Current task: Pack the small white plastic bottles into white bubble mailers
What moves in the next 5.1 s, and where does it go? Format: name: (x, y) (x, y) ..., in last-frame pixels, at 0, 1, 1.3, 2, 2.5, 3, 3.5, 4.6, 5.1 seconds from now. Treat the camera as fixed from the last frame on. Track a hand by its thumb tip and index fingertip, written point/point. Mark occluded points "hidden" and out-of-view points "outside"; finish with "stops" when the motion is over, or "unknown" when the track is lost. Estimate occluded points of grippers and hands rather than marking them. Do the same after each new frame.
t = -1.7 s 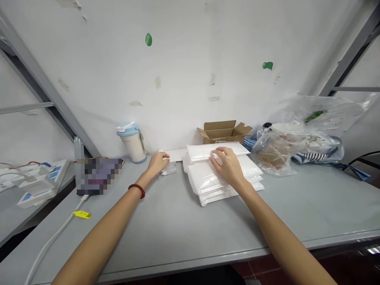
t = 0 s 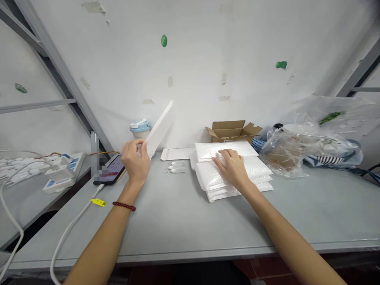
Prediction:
white bubble mailer: (158, 131) (221, 160) (225, 168) (229, 168) (228, 170) (227, 170) stops
small white plastic bottle: (178, 171) (178, 171) (178, 171) (178, 171) (178, 171) (178, 171) (178, 171) (171, 185) (176, 176)
left hand: (146, 142)/(147, 144) (191, 166)/(190, 164) (194, 167)/(191, 171) (173, 159)/(173, 164) (170, 172)/(170, 174) (176, 157)/(176, 159) (167, 165)/(171, 161) (183, 185)/(184, 180) (176, 178)/(173, 176)
right hand: (215, 157)/(217, 152) (202, 176)/(201, 151) (204, 176)/(202, 150) (211, 166)/(204, 156) (208, 166)/(207, 154) (207, 168)/(205, 156) (206, 168)/(204, 157) stops

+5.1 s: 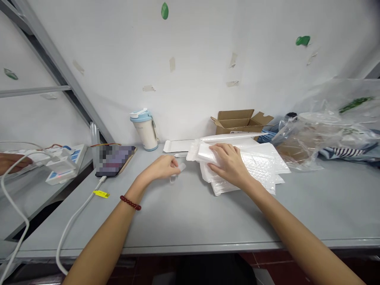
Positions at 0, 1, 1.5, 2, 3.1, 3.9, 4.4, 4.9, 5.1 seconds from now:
white bubble mailer: (234, 165) (233, 164) (232, 164) (233, 165) (220, 158) (222, 164) (223, 156) (228, 155) (232, 153)
left hand: (179, 170)/(177, 169) (180, 149)/(184, 149) (171, 153)/(173, 156) (187, 157)/(190, 159) (191, 153)/(188, 156) (200, 163)/(196, 165) (192, 149)/(190, 159) (192, 147)/(192, 161) (201, 157)/(203, 158)
right hand: (211, 162)/(208, 149) (212, 162)/(210, 149) (212, 161)/(211, 149) (210, 166)/(210, 149) (215, 163)/(207, 147) (214, 166)/(200, 155) (217, 159)/(204, 150) (211, 161)/(203, 162) (212, 161)/(205, 162)

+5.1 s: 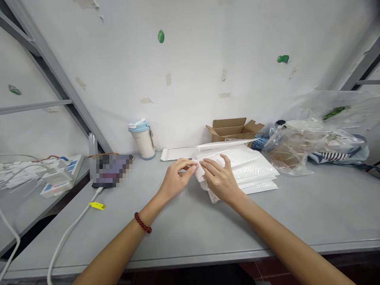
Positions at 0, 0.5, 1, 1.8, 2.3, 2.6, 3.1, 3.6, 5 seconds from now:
white bubble mailer: (226, 161) (241, 148) (231, 157) (234, 156) hidden hidden hidden hidden hidden
stack of white bubble mailers: (237, 178) (237, 178) (237, 178) (237, 178) (238, 171) (206, 170) (195, 161) (200, 158) (189, 158)
left hand: (196, 165)/(199, 165) (200, 158)/(202, 160) (202, 164)/(200, 172) (211, 155)/(206, 149) (235, 183)/(227, 156) (196, 174)/(195, 152) (195, 174)/(185, 152) (193, 179)/(184, 151) (194, 183)/(186, 150)
right hand: (207, 168)/(201, 170) (217, 161)/(213, 154) (210, 162)/(213, 158) (290, 154)/(302, 153) (254, 174)/(250, 174) (208, 183)/(212, 152) (195, 176)/(193, 153) (194, 172)/(196, 155) (190, 198)/(189, 156)

